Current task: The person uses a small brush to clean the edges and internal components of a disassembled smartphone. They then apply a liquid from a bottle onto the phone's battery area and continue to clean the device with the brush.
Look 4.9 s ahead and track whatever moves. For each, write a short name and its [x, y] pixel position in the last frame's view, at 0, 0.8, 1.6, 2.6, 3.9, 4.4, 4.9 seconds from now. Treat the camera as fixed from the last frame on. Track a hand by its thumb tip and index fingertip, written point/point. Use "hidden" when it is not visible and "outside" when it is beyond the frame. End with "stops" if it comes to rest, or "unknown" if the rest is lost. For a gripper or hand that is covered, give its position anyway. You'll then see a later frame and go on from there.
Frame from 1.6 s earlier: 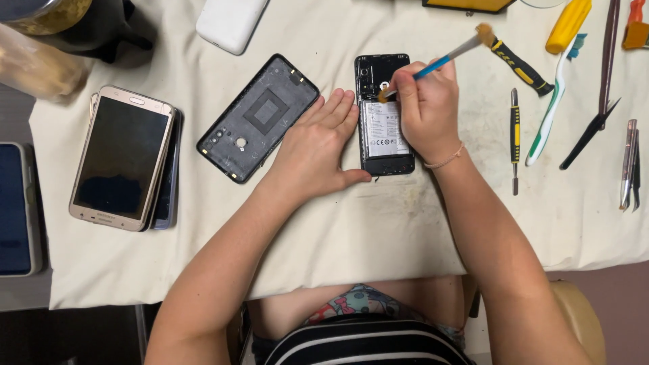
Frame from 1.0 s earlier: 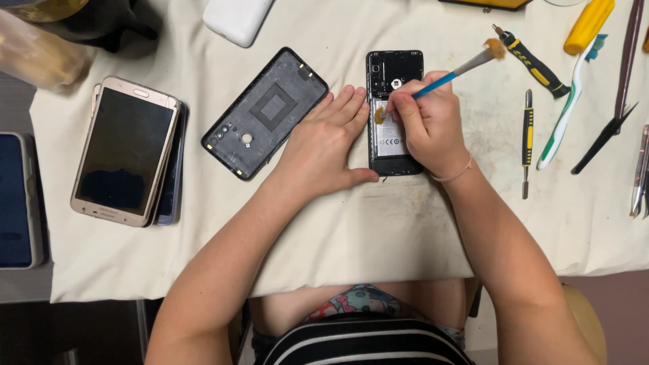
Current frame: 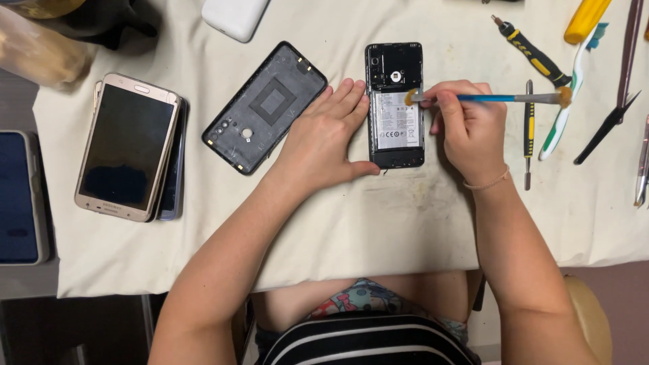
blue double-ended brush: [489, 98] [432, 137] [426, 160] [463, 153] [476, 155] [505, 123] [499, 83]
right hand: [442, 87]/[426, 106] [397, 142]/[389, 161] [389, 154]/[381, 166] [427, 147]/[408, 158] [445, 149]/[427, 165] [469, 116]/[445, 126] [460, 75]/[436, 82]

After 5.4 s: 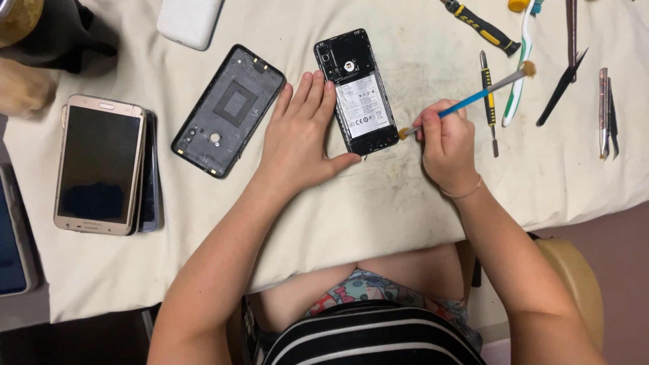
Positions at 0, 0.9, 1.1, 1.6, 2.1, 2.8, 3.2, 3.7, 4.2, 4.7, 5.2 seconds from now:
blue double-ended brush: [467, 101] [394, 137] [472, 117] [404, 134] [459, 10] [399, 1] [428, 14] outside [328, 38] [313, 72] [311, 80]
opened smartphone with exposed battery: [356, 92] [349, 101] [344, 115] stops
black phone back cover: [228, 111] [228, 111] [228, 111] [220, 54] [337, 67] [286, 120] [280, 118] [283, 107] [268, 93] stops
needle-tip bottle with black label: hidden hidden hidden outside outside outside outside outside [309, 32] [299, 68] [294, 72]
left hand: [357, 159]/[331, 82] [352, 164]/[329, 67] [311, 110]/[255, 39] [198, 66]/[178, 54] [281, 170]/[309, 73] [212, 59]/[295, 50] [197, 57]/[278, 46] [185, 60]/[254, 38] [171, 69]/[220, 35] [190, 68]/[227, 32] [190, 68]/[228, 34]
right hand: [432, 109]/[419, 126] [357, 135]/[349, 148] [427, 105]/[418, 102] [377, 107]/[366, 94] outside [344, 4]/[319, 23] outside outside [295, 67]/[297, 14] [289, 91]/[282, 54] [283, 97]/[276, 63]

